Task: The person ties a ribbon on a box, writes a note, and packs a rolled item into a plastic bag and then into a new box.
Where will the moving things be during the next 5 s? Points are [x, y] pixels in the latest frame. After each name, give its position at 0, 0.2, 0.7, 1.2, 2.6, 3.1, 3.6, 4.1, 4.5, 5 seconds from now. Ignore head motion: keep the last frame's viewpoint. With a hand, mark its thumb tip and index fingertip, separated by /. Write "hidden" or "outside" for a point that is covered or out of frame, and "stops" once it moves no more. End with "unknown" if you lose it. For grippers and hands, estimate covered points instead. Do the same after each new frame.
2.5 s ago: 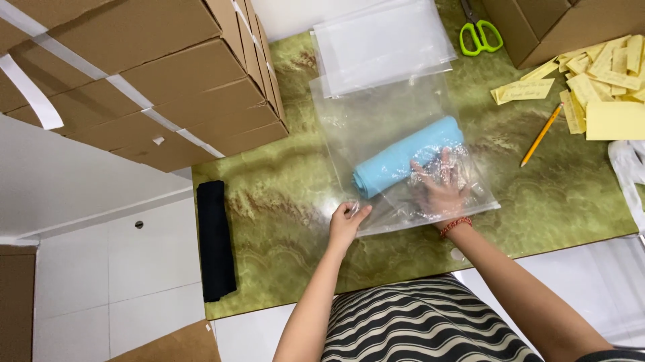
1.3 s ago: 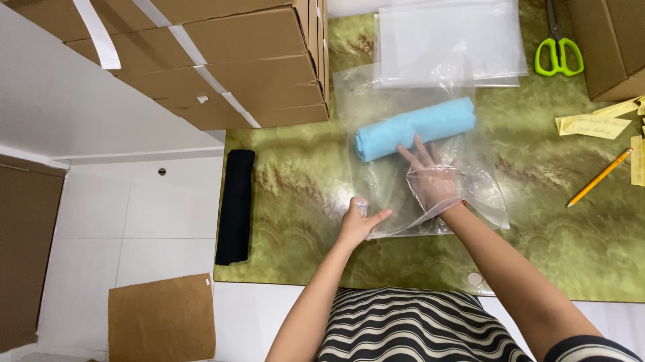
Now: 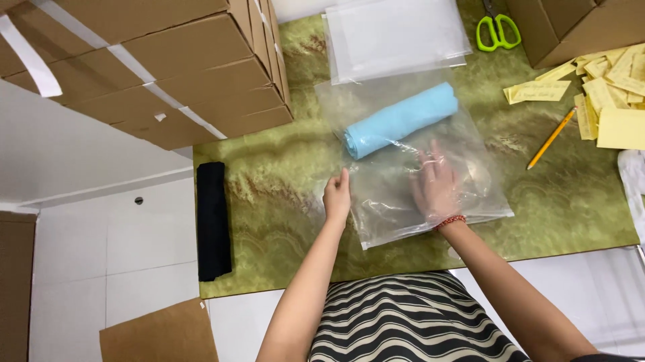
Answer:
light blue rolled cloth: [401, 121] [397, 121] [389, 97] [379, 75] [382, 83] stops
clear plastic zip bag: [413, 159] [410, 158] [418, 150] [415, 143] [397, 159] [398, 153] stops
left hand: [347, 171]/[348, 183] [364, 183]/[357, 191] [369, 186]/[363, 194] [370, 188]/[363, 197] [345, 191]/[339, 194] [342, 150]/[332, 127] [370, 124]/[359, 94] [365, 137]/[358, 113] [365, 147]/[351, 125] [353, 192]/[344, 170]
right hand: [413, 175]/[419, 148] [391, 163]/[387, 137] [380, 135]/[373, 115] [368, 114]/[361, 90] [424, 249]/[416, 241] [399, 120]/[408, 89] [387, 108]/[390, 86] [388, 119]/[386, 105] [412, 123]/[422, 105] [438, 178]/[447, 157]

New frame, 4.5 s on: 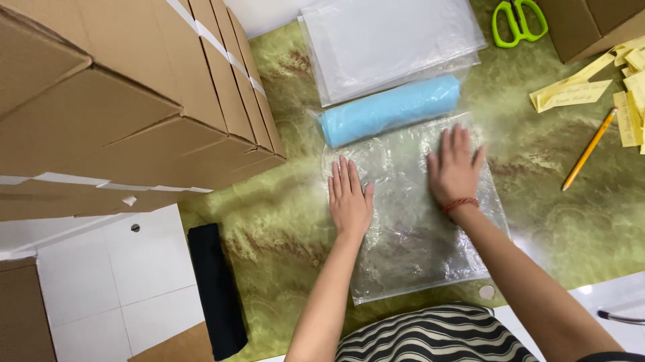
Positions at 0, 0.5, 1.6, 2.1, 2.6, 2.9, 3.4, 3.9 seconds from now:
clear plastic zip bag: [411, 193] [411, 193] [396, 193] [404, 193] [419, 196] [434, 220] [424, 214] [426, 208]
left hand: [372, 186]/[353, 162] [362, 242]/[350, 218] [500, 270]/[501, 273] [510, 274]/[512, 283] [521, 274]/[521, 275] [533, 278]/[522, 275] [525, 270]/[514, 268] [525, 260]/[518, 264]
right hand: [426, 156]/[437, 132] [461, 221]/[470, 195] [500, 260]/[500, 257] [500, 253]/[496, 251] [511, 248]/[507, 251] [527, 263]/[522, 258] [511, 241]/[508, 239] [519, 237]/[512, 237]

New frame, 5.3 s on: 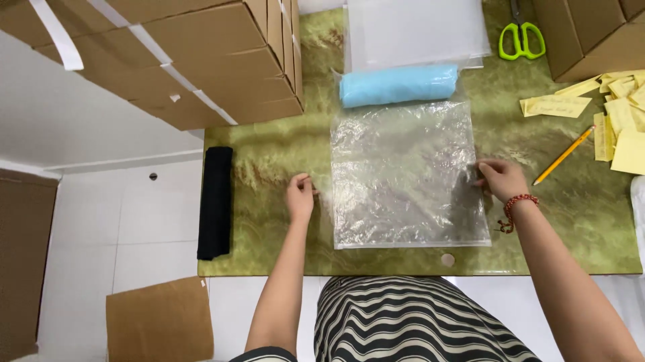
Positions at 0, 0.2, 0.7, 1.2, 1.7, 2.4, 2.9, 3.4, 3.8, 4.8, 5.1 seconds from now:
light blue rolled cloth: [399, 85] [399, 85] [395, 89] [392, 71] [394, 118] [390, 132] [402, 161] stops
clear plastic zip bag: [405, 161] [402, 158] [396, 149] [396, 67] [393, 146] [391, 162] [386, 172] [422, 191] stops
left hand: [309, 181]/[309, 175] [324, 165]/[324, 160] [329, 153]/[331, 155] [321, 52]/[329, 56] [321, 176]/[326, 178] [328, 203]/[323, 204] [322, 218]/[315, 217] [389, 163]/[381, 165] [530, 131]/[529, 123] outside/[582, 13] [582, 38]/[517, 31]
right hand: [484, 166]/[477, 166] [479, 153]/[480, 149] [483, 149]/[480, 158] [518, 56]/[511, 65] [504, 149]/[495, 158] [462, 189]/[469, 195] [458, 200]/[465, 203] [468, 219]/[474, 221] outside outside outside/[628, 49]

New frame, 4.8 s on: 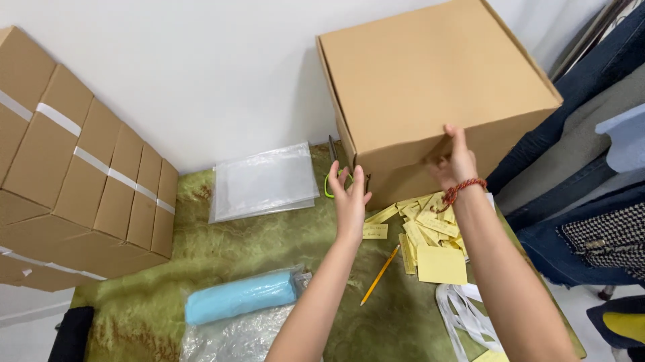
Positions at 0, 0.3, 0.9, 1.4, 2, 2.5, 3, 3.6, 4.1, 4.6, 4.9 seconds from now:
light blue rolled cloth: [242, 297] [242, 297] [242, 297] [242, 297] [242, 297] [242, 297] [242, 297] [242, 297] [234, 318] [195, 305] [226, 225]
clear plastic zip bag: [242, 324] [242, 324] [242, 324] [242, 324] [242, 324] [242, 324] [242, 324] [246, 344] [236, 351] [198, 338] [229, 253]
brown cardboard mailer box: [433, 85] [362, 128] [285, 207] [287, 214] [293, 200] [290, 191] stops
left hand: [359, 169]/[338, 168] [298, 203]/[277, 191] [195, 257]/[199, 247] [183, 248]/[201, 241] [215, 256]/[209, 241] [184, 280]/[187, 270] [205, 315]/[192, 301] [202, 357]/[201, 341] [190, 320]/[200, 324] [133, 316]/[147, 310] [163, 248]/[181, 237]
right hand: [445, 122]/[457, 144] [384, 175]/[392, 184] [324, 248]/[337, 256] [329, 258]/[332, 268] [303, 123]/[301, 124] [257, 124]/[262, 123] [357, 260]/[354, 271] [326, 348]/[336, 343] [290, 297]/[312, 293] [274, 292]/[288, 277] [299, 214]/[300, 206]

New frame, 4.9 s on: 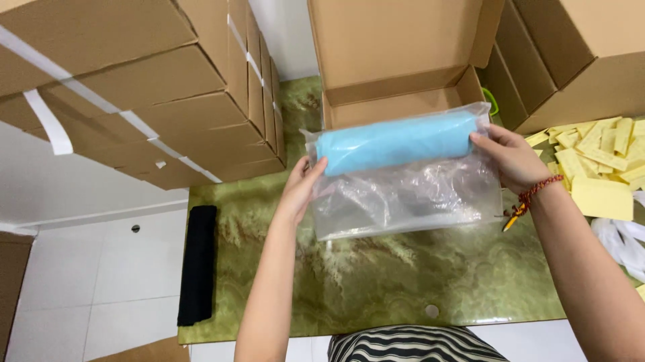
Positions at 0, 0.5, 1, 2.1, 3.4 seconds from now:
light blue rolled cloth: [396, 143] [406, 120] [405, 126] hidden hidden
clear plastic zip bag: [403, 173] [413, 143] [414, 149] [394, 183] hidden
brown cardboard mailer box: [403, 96] [403, 96] [403, 96] [410, 153] [401, 169]
left hand: [325, 161]/[317, 154] [364, 124]/[353, 134] [369, 140]/[340, 131] [325, 202]/[317, 196] [323, 198]/[315, 196]
right hand: [476, 139]/[467, 131] [460, 112]/[459, 108] [494, 41]/[496, 29] [521, 142]/[505, 139] [503, 228]/[495, 210]

